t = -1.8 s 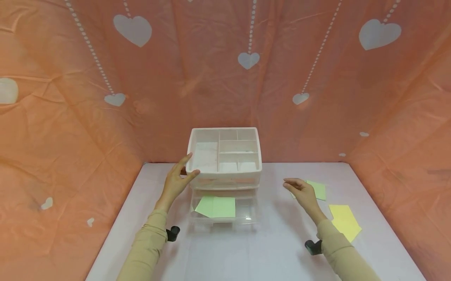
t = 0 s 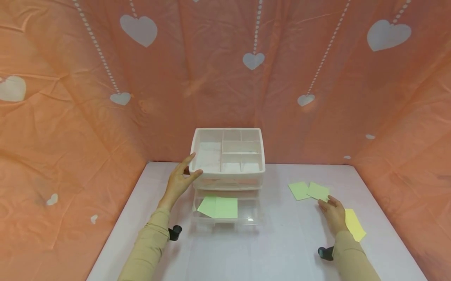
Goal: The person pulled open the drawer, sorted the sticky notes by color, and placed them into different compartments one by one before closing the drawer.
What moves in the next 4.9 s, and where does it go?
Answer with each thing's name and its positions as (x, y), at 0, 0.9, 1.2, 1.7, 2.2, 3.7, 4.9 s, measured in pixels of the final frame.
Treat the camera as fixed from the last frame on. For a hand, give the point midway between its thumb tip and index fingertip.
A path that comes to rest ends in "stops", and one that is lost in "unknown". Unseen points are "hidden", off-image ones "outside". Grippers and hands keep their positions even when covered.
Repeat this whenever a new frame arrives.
green sticky note: (319, 191) (317, 189) (317, 189) (316, 188) (316, 189) (311, 183) (264, 185)
right hand: (322, 199) (326, 198) (327, 199) (319, 200) (319, 197) (318, 190) (276, 184)

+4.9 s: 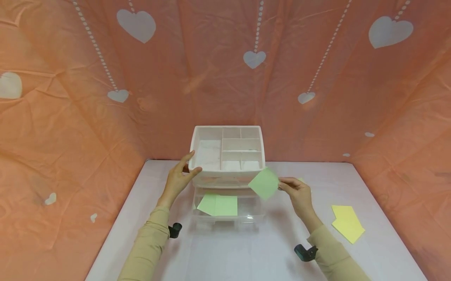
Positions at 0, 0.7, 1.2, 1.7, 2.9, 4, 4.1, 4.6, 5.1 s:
green sticky note: (265, 183) (242, 199) (241, 204) stops
right hand: (276, 182) (252, 191) (246, 194) (244, 197) (264, 187) (299, 181) (300, 183) (304, 190) (306, 193)

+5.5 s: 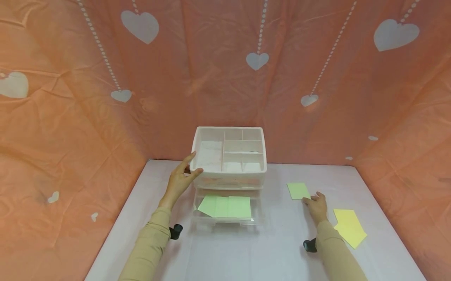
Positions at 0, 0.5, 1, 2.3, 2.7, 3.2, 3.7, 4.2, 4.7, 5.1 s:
green sticky note: (299, 190) (295, 190) (294, 190) (296, 194) (295, 195) (296, 194) (296, 192) (296, 185) (290, 174) (273, 175)
right hand: (310, 197) (303, 196) (297, 198) (300, 202) (302, 199) (304, 196) (305, 193) (305, 187) (300, 178) (283, 178)

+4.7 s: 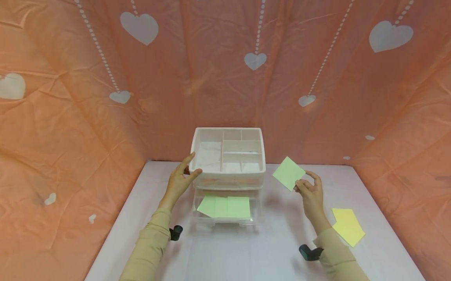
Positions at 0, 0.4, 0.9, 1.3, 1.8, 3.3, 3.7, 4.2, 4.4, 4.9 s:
green sticky note: (289, 173) (272, 175) (248, 194) (244, 205) (242, 207) (244, 204) (244, 204) (244, 204) (244, 204) hidden
clear plastic drawer: (228, 208) (228, 208) (228, 208) (228, 208) (228, 208) (228, 208) (228, 207) (228, 202) (228, 198) (228, 194)
right hand: (299, 177) (282, 177) (257, 190) (251, 197) (250, 199) (231, 227) (227, 226) (227, 218) (227, 211) (227, 200)

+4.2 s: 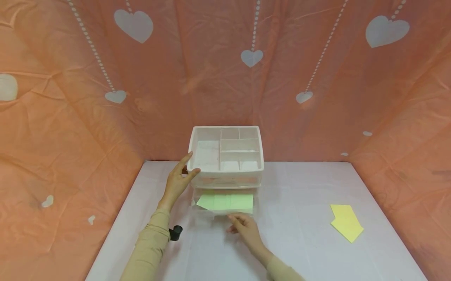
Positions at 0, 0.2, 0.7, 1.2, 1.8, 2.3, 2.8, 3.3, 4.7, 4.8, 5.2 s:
clear plastic drawer: (226, 201) (226, 197) (227, 193) stops
clear plastic drawer: hidden hidden (226, 201) (226, 201) (226, 201) (227, 200) (226, 203) (227, 208) (227, 218) stops
right hand: (225, 217) (226, 210) (225, 199) (225, 196) (228, 205) (229, 204) (229, 205) (232, 211) (231, 234) (229, 235) (229, 229)

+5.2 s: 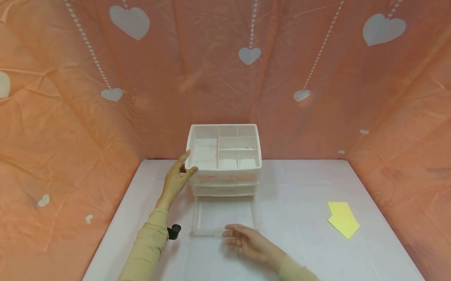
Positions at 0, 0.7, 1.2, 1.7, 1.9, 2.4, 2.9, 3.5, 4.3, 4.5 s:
yellow sticky note: (344, 224) (344, 224) (344, 224) (344, 224) (343, 224) (345, 228) (347, 229) (340, 224) (303, 203) (290, 199)
right hand: (227, 227) (284, 193) (328, 197) (348, 216) (349, 223) (349, 231) (353, 232) (350, 228) (315, 206) (300, 200)

